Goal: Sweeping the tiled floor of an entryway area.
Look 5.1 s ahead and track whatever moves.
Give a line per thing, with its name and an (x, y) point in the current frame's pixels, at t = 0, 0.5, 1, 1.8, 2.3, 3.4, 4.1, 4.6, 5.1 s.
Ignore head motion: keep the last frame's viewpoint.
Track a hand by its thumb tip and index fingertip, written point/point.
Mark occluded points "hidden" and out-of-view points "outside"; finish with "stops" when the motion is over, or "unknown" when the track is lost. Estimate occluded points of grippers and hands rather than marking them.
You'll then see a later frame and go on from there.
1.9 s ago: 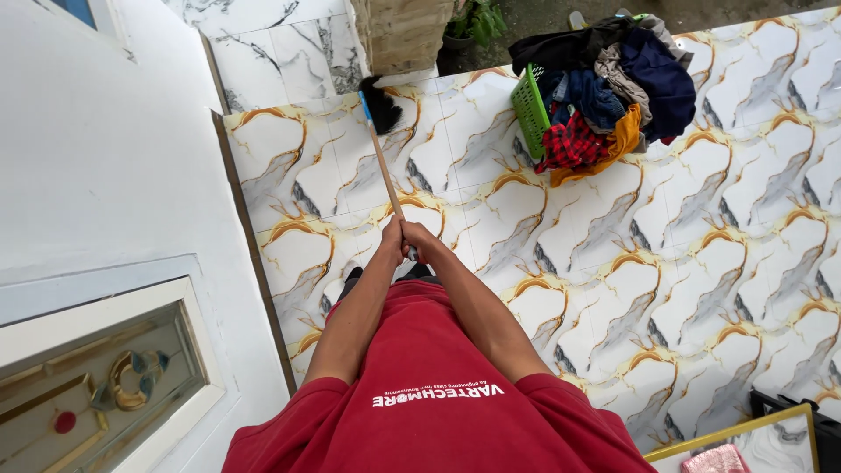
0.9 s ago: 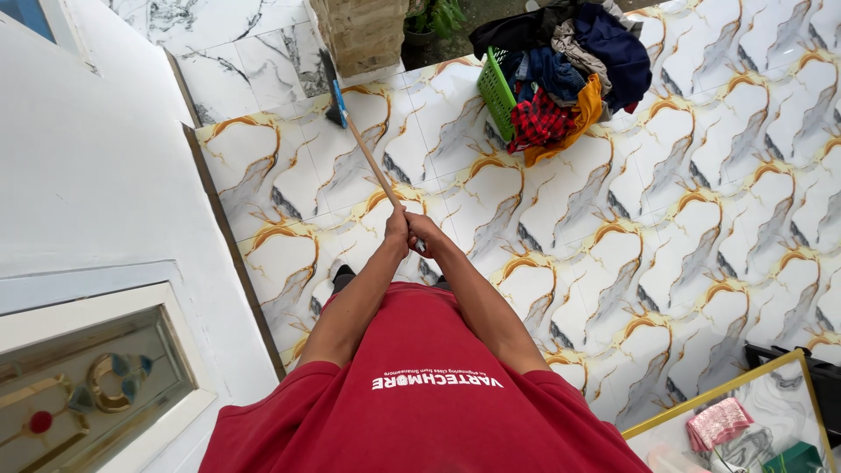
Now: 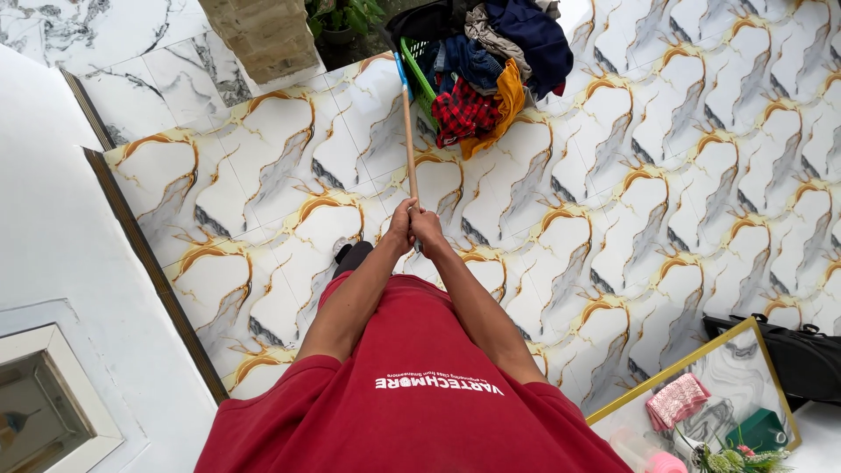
wooden-handled broom with blue head and black bristles: (409, 131) (363, 63) (368, 6) (318, 29) (226, 75) (345, 108) (347, 99) (162, 120) (85, 119)
left hand: (414, 195)/(423, 208) (373, 126)/(378, 135) (391, 66)/(397, 77) (354, 83)/(362, 94) (273, 123)/(286, 133) (395, 164)/(406, 176) (372, 164)/(378, 175) (207, 170)/(216, 184) (187, 166)/(207, 172)
right hand: (411, 205)/(407, 222) (368, 131)/(364, 150) (389, 67)/(382, 83) (354, 92)/(352, 102) (274, 133)/(274, 142) (398, 169)/(398, 187) (366, 173)/(364, 187) (204, 186)/(203, 194) (189, 171)/(195, 186)

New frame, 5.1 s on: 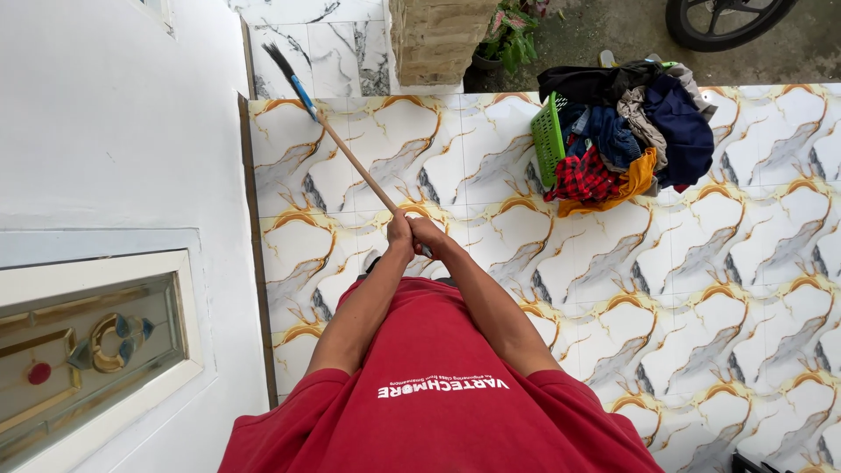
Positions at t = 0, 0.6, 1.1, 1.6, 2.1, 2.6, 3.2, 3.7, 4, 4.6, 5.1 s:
wooden-handled broom with blue head and black bristles: (343, 146) (556, 192) (612, 212) (622, 116) (648, 35) (637, 116) (543, 242) (404, 276) (347, 276) (282, 167) outside
left hand: (402, 207)/(412, 216) (570, 261)/(572, 272) (598, 261)/(600, 275) (618, 169)/(619, 184) (633, 99)/(631, 114) (623, 185)/(626, 193) (554, 296)/(557, 308) (429, 318)/(435, 328) (365, 316)/(374, 329) (304, 222)/(311, 231) (282, 26)/(279, 44)
right hand: (405, 215)/(406, 231) (568, 270)/(558, 281) (600, 274)/(593, 282) (615, 178)/(610, 191) (636, 100)/(627, 117) (635, 188)/(628, 205) (560, 312)/(559, 327) (430, 338)/(431, 349) (362, 335)/(363, 348) (297, 232)/(299, 246) (278, 31)/(279, 43)

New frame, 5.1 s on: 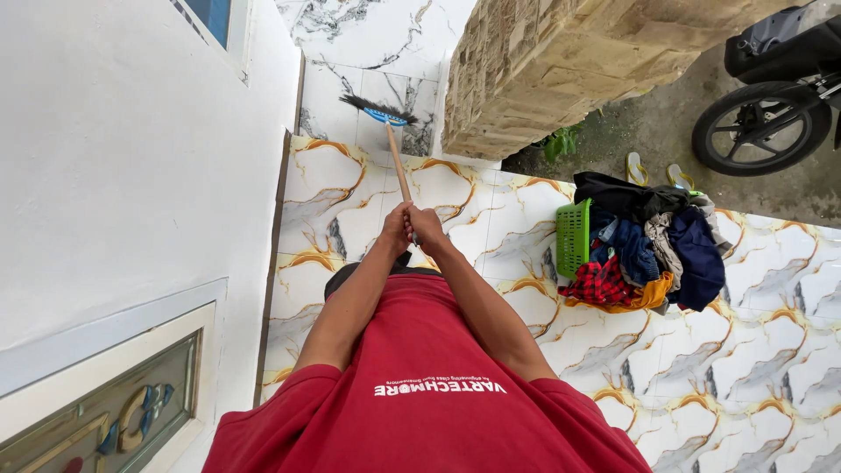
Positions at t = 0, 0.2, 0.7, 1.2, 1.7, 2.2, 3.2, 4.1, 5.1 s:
wooden-handled broom with blue head and black bristles: (397, 156) (396, 129) (381, 118) (373, 119) (390, 41) outside outside (406, 2) outside
left hand: (410, 198)/(404, 215) (414, 168)/(407, 181) (398, 155)/(396, 160) (382, 141)/(377, 151) (405, 70)/(400, 75) outside (399, 24)/(399, 32) (417, 38)/(415, 41) outside
right hand: (408, 206)/(407, 219) (410, 173)/(408, 185) (392, 159)/(390, 160) (373, 147)/(371, 147) (397, 61)/(397, 65) outside (389, 24)/(386, 29) (409, 26)/(406, 33) outside

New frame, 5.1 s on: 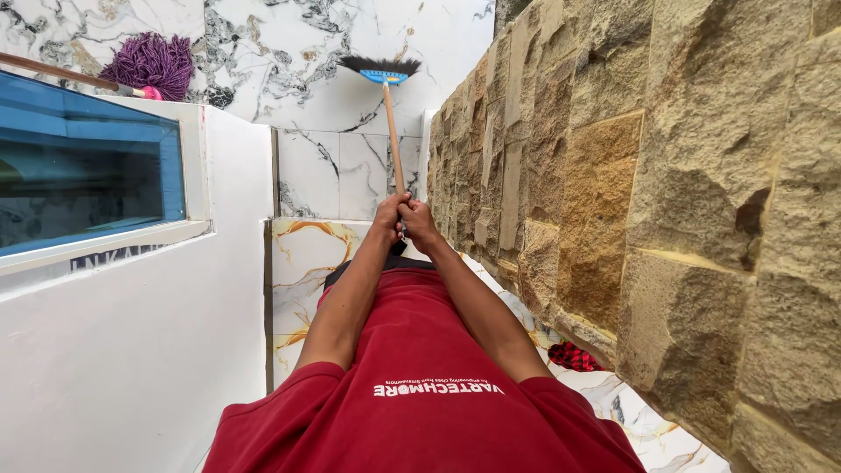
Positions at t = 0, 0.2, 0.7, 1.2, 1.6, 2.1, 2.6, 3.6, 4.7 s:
wooden-handled broom with blue head and black bristles: (393, 133) (386, 138) (334, 250) (298, 392) (292, 465) outside outside (177, 332) outside
left hand: (407, 192)/(407, 200) (400, 199)/(402, 207) (348, 291)/(353, 292) (304, 425)/(308, 430) outside outside outside (204, 380)/(212, 380) outside
right hand: (397, 202)/(395, 211) (390, 210)/(389, 220) (336, 307)/(337, 315) (292, 440)/(289, 446) outside outside outside (190, 397)/(187, 403) outside

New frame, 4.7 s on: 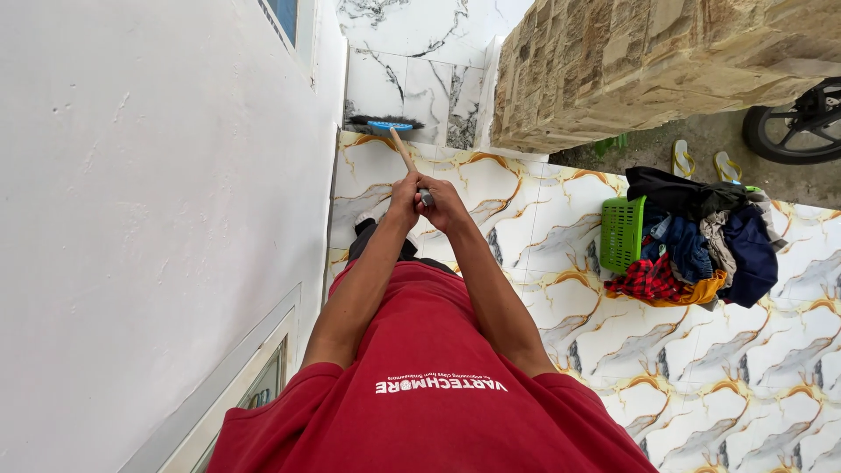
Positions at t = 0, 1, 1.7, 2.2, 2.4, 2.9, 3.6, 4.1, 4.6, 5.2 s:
wooden-handled broom with blue head and black bristles: (403, 151) (376, 49) outside outside outside outside outside outside outside outside
left hand: (418, 173)/(422, 180) (388, 68)/(391, 75) outside outside outside outside outside outside outside outside
right hand: (419, 180)/(413, 181) (378, 59)/(377, 67) outside outside outside outside outside outside outside outside

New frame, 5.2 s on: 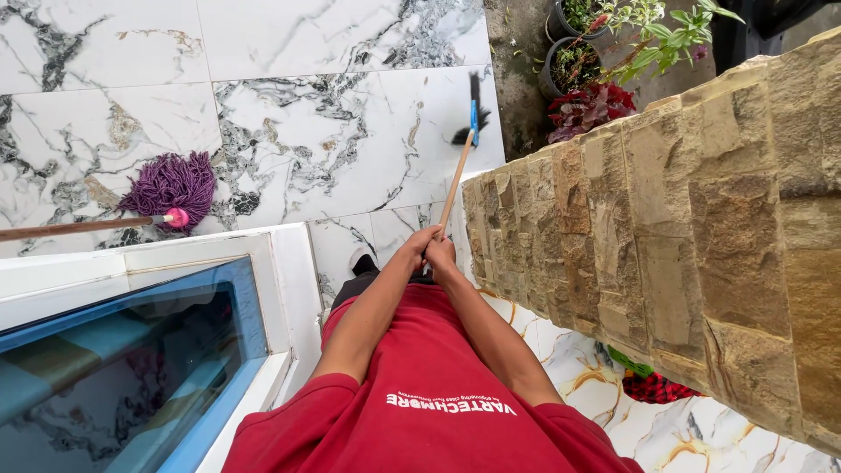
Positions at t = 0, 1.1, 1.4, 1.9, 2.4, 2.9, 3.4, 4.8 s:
wooden-handled broom with blue head and black bristles: (459, 171) (268, 204) (343, 267) (490, 346) (411, 372) (323, 240) (412, 149) (407, 24)
left hand: (442, 223)/(446, 235) (328, 240)/(337, 246) (394, 291)/(395, 302) (497, 405)/(495, 410) (460, 410)/(470, 419) (388, 274)/(377, 273) (398, 210)/(399, 213) (389, 87)/(393, 90)
right hand: (428, 235)/(426, 242) (336, 252)/(340, 253) (385, 303)/(398, 309) (477, 395)/(478, 403) (468, 415)/(475, 442) (371, 274)/(379, 284) (388, 215)/(383, 219) (382, 94)/(377, 103)

